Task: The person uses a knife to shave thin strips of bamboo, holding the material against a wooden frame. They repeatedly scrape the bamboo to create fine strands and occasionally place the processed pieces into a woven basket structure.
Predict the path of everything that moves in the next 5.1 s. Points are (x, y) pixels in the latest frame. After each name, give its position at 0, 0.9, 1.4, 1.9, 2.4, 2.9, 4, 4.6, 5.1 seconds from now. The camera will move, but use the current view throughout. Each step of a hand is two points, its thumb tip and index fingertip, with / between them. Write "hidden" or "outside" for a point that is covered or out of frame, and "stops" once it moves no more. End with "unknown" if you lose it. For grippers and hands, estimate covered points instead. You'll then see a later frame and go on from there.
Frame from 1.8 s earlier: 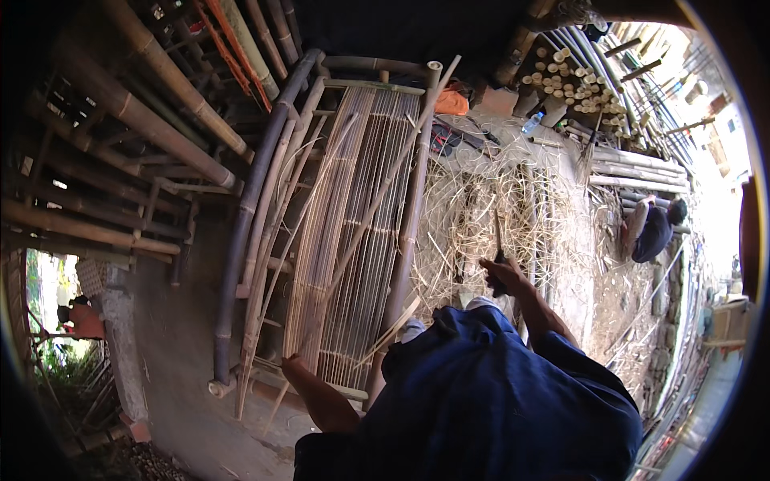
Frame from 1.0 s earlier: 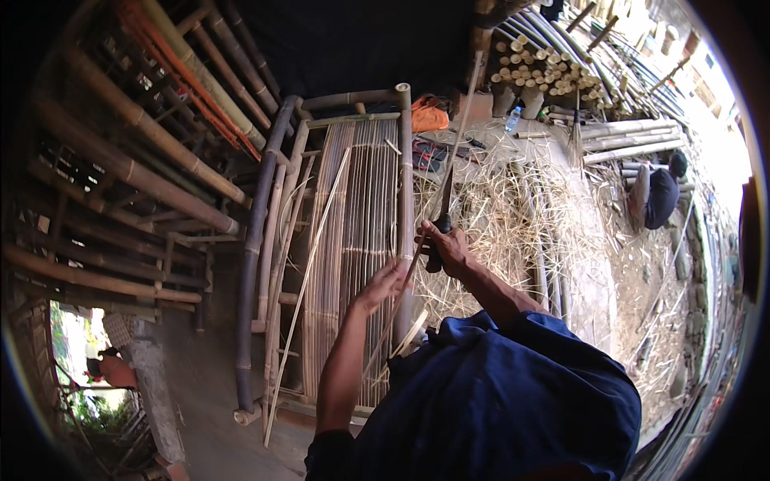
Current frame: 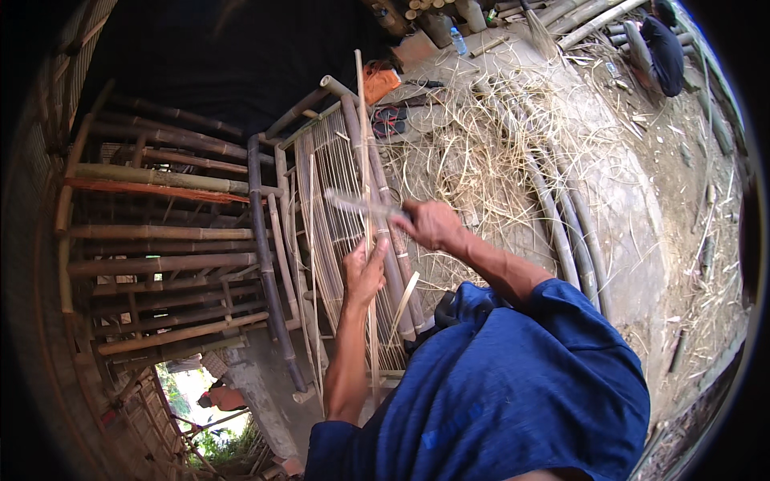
large knife with black handle: (379, 210) (377, 161) (392, 110) (356, 221) (360, 190) (379, 66) (349, 151) (377, 56) (432, 31)
long flat bamboo strip: (367, 222) (357, 294) (348, 299) (347, 228) (361, 205) (363, 199) (337, 206) (371, 196) (358, 209)
left hand: (386, 241)/(379, 230) (363, 397)/(355, 372) (358, 411)/(365, 400) (371, 239)/(349, 222) (385, 248)/(363, 215) (385, 356)/(358, 316) (359, 230)/(340, 217) (384, 349)/(378, 318) (361, 367)/(364, 346)
right hand: (392, 219)/(413, 218) (387, 170)/(413, 176) (400, 120)/(418, 132) (370, 227)/(390, 221) (379, 190)/(397, 185) (389, 71)/(403, 86) (355, 164)/(378, 162) (388, 65)/(407, 77) (436, 37)/(455, 55)

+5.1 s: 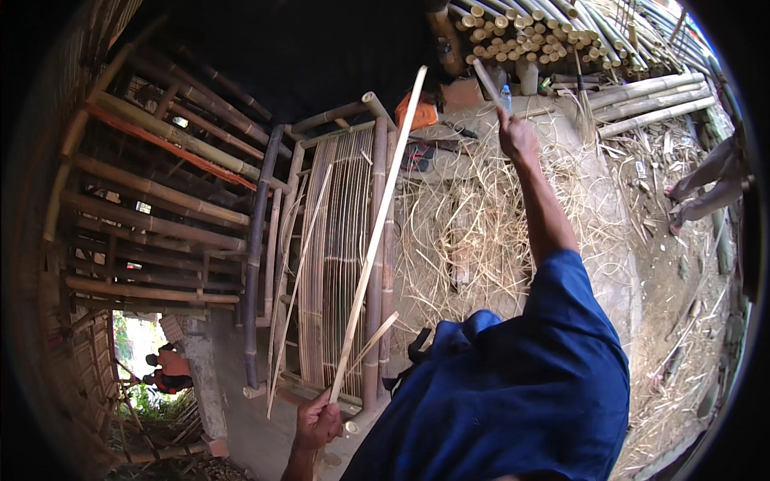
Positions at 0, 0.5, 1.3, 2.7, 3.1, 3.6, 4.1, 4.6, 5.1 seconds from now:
large knife with black handle: (496, 99) (393, 227) (518, 120) (586, 142) (440, 170) (539, 215) (478, 200) (590, 199) (529, 176)
long flat bamboo strip: (371, 259) (379, 261) (421, 264) (308, 270) (373, 242) (297, 164) (243, 108) (530, 193) (490, 183)
left hand: (334, 405)/(341, 385) (382, 326)/(376, 299) (342, 387)/(348, 375) (344, 220)/(345, 227) (401, 213)/(398, 217) unknown
right hand: (498, 108)/(507, 129) (403, 235)/(422, 235) (502, 115)/(493, 128) (606, 135)/(600, 141) (477, 178)/(482, 183) (525, 223)/(524, 237) (473, 197)/(453, 204) (567, 184)/(557, 185) (528, 203)/(541, 212)

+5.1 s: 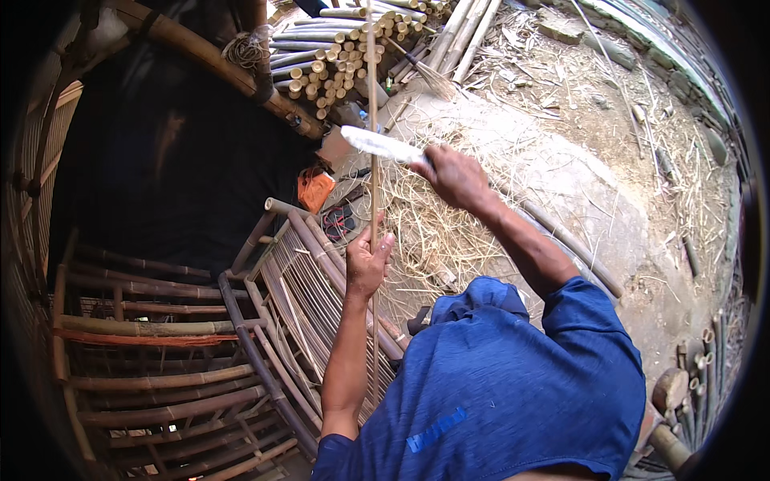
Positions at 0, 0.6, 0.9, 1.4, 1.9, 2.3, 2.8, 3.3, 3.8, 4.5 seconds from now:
large knife with black handle: (397, 150) (373, 167) (411, 80) (384, 145) (369, 156) (381, 158) (477, 30) (403, 193) (391, 166) (330, 228)
long flat bamboo strip: (374, 180) (362, 189) (387, 189) (379, 158) (368, 202) (371, 220) (355, 240) (398, 220) (376, 238) (318, 242)
left hand: (390, 232)/(385, 214) (373, 263)/(367, 242) (377, 323)/(370, 297) (381, 255)/(383, 237) (367, 256)/(372, 246) (367, 288)/(370, 277) (341, 358)/(349, 349) (368, 270)/(378, 273) (383, 288)/(383, 280) (350, 293)/(337, 273)
right hand: (410, 167)/(432, 166) (381, 179)/(407, 181) (414, 96)/(436, 107) (374, 163)/(380, 179) (373, 179)/(405, 174) (390, 162)/(418, 162) (473, 39)/(492, 68) (396, 212)/(398, 221) (397, 178)/(420, 189) (344, 223)/(365, 213)

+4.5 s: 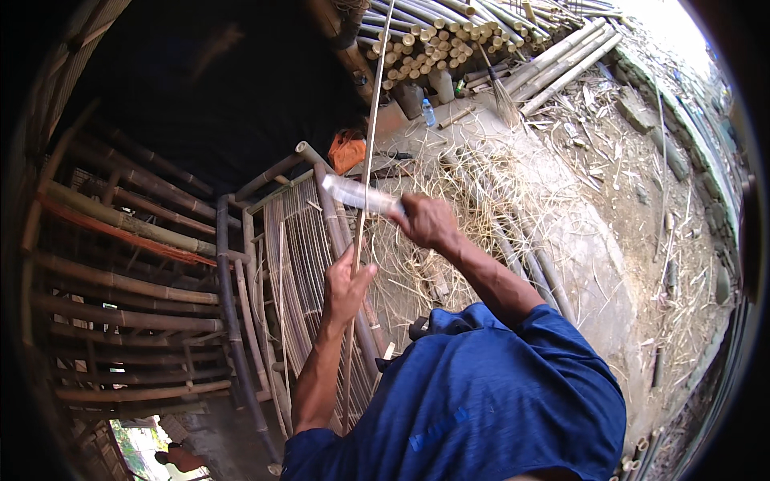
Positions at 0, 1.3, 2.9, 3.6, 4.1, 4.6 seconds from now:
large knife with black handle: (375, 201) (374, 152) (317, 216) (345, 169) (341, 192) (344, 206)
long flat bamboo strip: (362, 210) (351, 234) (333, 277) (344, 277) (352, 243) (342, 254)
left hand: (375, 275)/(367, 249) (347, 298)/(343, 279) (360, 353)/(365, 343) (375, 380)/(364, 361) (357, 323)/(351, 305) (354, 303)/(353, 289)
right hand: (394, 202)/(414, 201) (372, 180)/(397, 182) (333, 229)/(354, 224) (353, 174)/(380, 179) (333, 212)/(342, 226) (351, 220)/(372, 212)

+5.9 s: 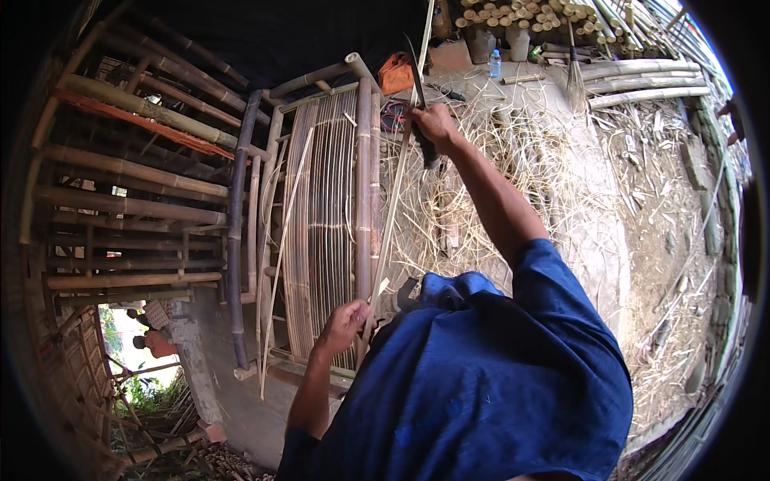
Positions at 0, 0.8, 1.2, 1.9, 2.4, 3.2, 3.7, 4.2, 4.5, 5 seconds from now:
large knife with black handle: (420, 99) (384, 140) (446, 83) (384, 127) (473, 33) (351, 228) (318, 234) (303, 190) (295, 164) (289, 147)
long flat bamboo strip: (401, 168) (369, 189) (408, 174) (372, 174) (409, 192) (260, 297) (319, 243) (291, 201) (281, 187) (275, 196)
left hand: (362, 301)/(375, 313) (374, 272)/(362, 246) (361, 341)/(360, 322) (372, 228)/(373, 209) (358, 345)/(360, 332) (231, 341)/(234, 330) (313, 361)/(318, 364) (275, 315)/(271, 324) (267, 280)/(276, 289) (261, 279)/(265, 292)
right hand: (405, 110)/(409, 127) (396, 150)/(421, 161) (441, 82)/(433, 110) (396, 142)/(420, 146) (482, 46)/(493, 70) (341, 245)/(349, 255) (306, 248)/(314, 251) (297, 201)/(299, 207) (289, 169)/(290, 174) (281, 152)/(285, 161)

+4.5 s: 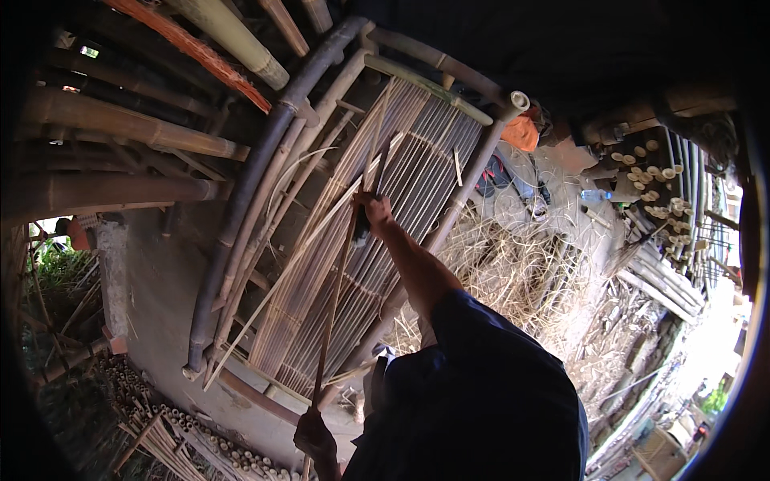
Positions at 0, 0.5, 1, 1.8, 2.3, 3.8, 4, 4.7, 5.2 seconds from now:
large knife with black handle: (368, 192) (377, 166) (426, 244) (267, 273) (279, 264) (399, 113) (386, 86) (396, 119) (492, 431)
long flat bamboo strip: (345, 247) (332, 255) (334, 245) (334, 245) (326, 254) (342, 225) (339, 226) (325, 219) (305, 213)
long thin pale bamboo strip: (296, 253) (296, 253) (289, 262) (337, 327) (350, 254) (350, 254) (350, 254) (350, 254) (350, 292)
left hand: (314, 412)/(319, 417) (290, 386)/(293, 400) (254, 305)/(242, 311) (325, 334)/(319, 329) (254, 334)/(247, 338) (288, 269)/(281, 268) (289, 272)/(282, 271) (287, 274)/(276, 272) (361, 293)/(346, 285)
right hand: (357, 195)/(353, 199) (363, 169)/(357, 177) (422, 264)/(428, 271) (273, 274)/(263, 264) (284, 264)/(282, 259) (410, 129)/(405, 112) (392, 91)/(391, 84) (412, 137)/(407, 121) (483, 443)/(493, 450)

